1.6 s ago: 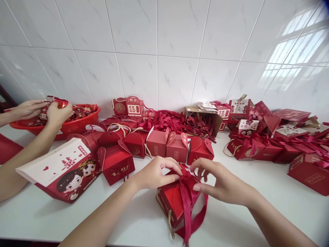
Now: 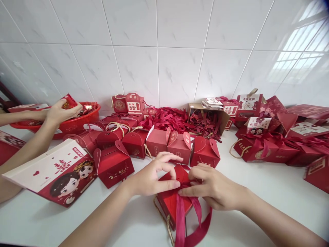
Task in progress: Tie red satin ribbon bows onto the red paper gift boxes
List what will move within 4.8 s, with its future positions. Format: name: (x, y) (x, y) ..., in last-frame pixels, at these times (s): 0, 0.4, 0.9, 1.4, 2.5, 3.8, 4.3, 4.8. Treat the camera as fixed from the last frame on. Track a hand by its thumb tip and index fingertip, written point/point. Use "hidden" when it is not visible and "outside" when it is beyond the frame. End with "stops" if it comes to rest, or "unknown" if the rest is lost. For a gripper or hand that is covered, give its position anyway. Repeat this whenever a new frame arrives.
red gift box with gold rope handle: (175, 198) (175, 197) (179, 200) (180, 202) (178, 201) (180, 197) (182, 195) (214, 154)
red satin ribbon: (182, 189) (182, 186) (182, 181) (184, 184) (183, 180) (183, 181) (179, 178) (236, 140)
left hand: (178, 185)/(172, 188) (178, 180)/(167, 181) (182, 176)/(169, 178) (185, 183)/(169, 182) (183, 182)/(176, 179) (184, 182)/(170, 180) (174, 159)/(172, 159) (174, 157)/(173, 157)
right hand: (196, 190)/(178, 193) (198, 189)/(178, 194) (195, 177)/(189, 178) (196, 174)/(195, 178) (197, 179)/(191, 171) (193, 168)/(197, 172) (191, 214)/(178, 160) unknown

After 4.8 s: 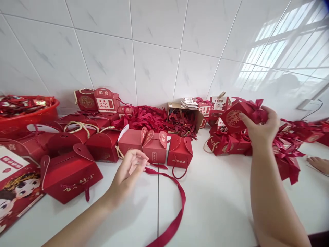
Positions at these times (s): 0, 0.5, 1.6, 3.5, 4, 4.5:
red gift box with gold rope handle: (185, 154) (205, 127) stops
red satin ribbon: (204, 139) (235, 116) hidden hidden hidden hidden
red gift box with red cord handle: (180, 152) (180, 152) (180, 152) (180, 171) (151, 158) (157, 167)
red satin ribbon: (182, 202) (182, 202) (171, 175) (111, 188) stops
left hand: (144, 160)/(145, 160) (148, 162)/(146, 160) (155, 173)/(154, 172) (180, 191)/(178, 155) (145, 167)/(154, 148) (160, 170)/(164, 149)

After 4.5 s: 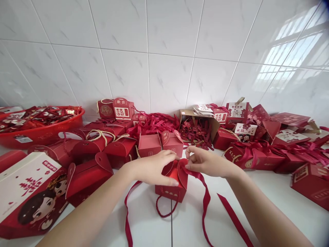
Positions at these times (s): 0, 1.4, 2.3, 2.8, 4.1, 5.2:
red gift box with red cord handle: (172, 181) (173, 178) (179, 186) (178, 182) (173, 175) (174, 170)
red satin ribbon: (204, 185) (206, 172) (191, 181) (197, 180) (194, 168) (185, 146)
left hand: (176, 185)/(178, 160) (169, 156)/(168, 157) (169, 159)/(166, 165) (153, 146)/(148, 146) (154, 161)/(158, 162) (169, 140)/(168, 139)
right hand: (185, 166)/(189, 162) (209, 150)/(211, 162) (175, 160)/(176, 168) (191, 185)/(196, 172) (185, 160)/(191, 164) (194, 139)/(188, 128)

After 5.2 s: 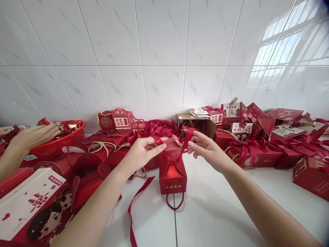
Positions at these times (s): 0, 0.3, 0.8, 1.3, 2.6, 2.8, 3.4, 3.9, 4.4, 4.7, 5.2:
red gift box with red cord handle: (173, 175) (173, 175) (178, 183) (180, 193) (175, 194) (175, 194) (175, 194) (175, 194) (175, 194) (174, 196) (174, 198)
red satin ribbon: (182, 151) (179, 156) (188, 164) (190, 170) (184, 177) (190, 179) (176, 155) (169, 169) (175, 181) (174, 183) (175, 184)
left hand: (166, 146)/(166, 145) (150, 129)/(155, 131) (151, 135)/(154, 138) (151, 138)/(151, 140) (167, 145)/(164, 159) (183, 160)/(177, 173) (171, 146)/(174, 145) (125, 163)/(129, 171) (153, 182)/(154, 183) (164, 185)/(160, 177) (166, 189)/(163, 185)
right hand: (189, 144)/(184, 134) (201, 132)/(198, 131) (228, 120)/(221, 124) (236, 119)/(229, 124) (204, 135)/(202, 137) (189, 153)/(184, 152) (192, 158)/(177, 159) (220, 157)/(224, 166) (196, 176)/(198, 183) (180, 182)/(190, 187) (193, 183)/(204, 191)

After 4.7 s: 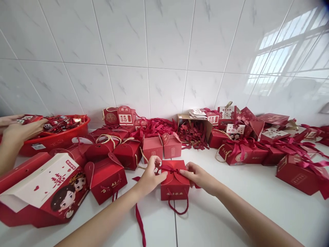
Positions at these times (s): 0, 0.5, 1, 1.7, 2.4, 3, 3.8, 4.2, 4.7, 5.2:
red gift box with red cord handle: (174, 180) (175, 181) (178, 184) (176, 183) (173, 186) (174, 187) (173, 190) (172, 190) (173, 193) (170, 193)
red satin ribbon: (174, 171) (175, 172) (188, 163) (174, 166) (171, 164) (177, 165) (176, 171) (176, 169) (173, 172) (170, 173)
left hand: (166, 171)/(163, 165) (168, 173)/(165, 172) (181, 167)/(176, 160) (164, 166)/(164, 158) (177, 154)/(171, 166) (173, 166)/(175, 164) (172, 168)/(173, 167) (175, 171)/(172, 170) (169, 174)/(174, 174) (167, 172)/(173, 170)
right hand: (180, 169)/(188, 174) (191, 170)/(199, 177) (195, 165)/(196, 173) (178, 165)/(176, 169) (174, 169)/(171, 172) (177, 164)/(181, 169) (174, 169)/(173, 176) (176, 168)/(171, 174) (187, 178)/(182, 172) (180, 171)/(167, 169)

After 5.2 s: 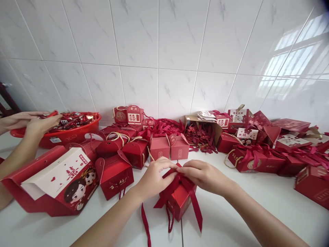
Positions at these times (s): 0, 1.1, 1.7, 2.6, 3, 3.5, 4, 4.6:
red satin ribbon: (178, 175) (178, 182) (179, 181) (179, 182) (179, 180) (181, 175) (183, 176) (181, 173)
left hand: (176, 173)/(181, 171) (174, 175)/(175, 171) (178, 173)/(177, 172) (172, 172)/(173, 172) (176, 173)/(172, 176) (181, 169)/(174, 174) (183, 175)/(180, 174) (182, 171)/(178, 174)
right hand: (188, 173)/(175, 170) (186, 181)/(175, 186) (185, 184)/(173, 186) (185, 184)/(175, 186) (185, 184)/(175, 185) (189, 174)/(182, 174) (193, 173)/(188, 175) (196, 173)/(187, 172)

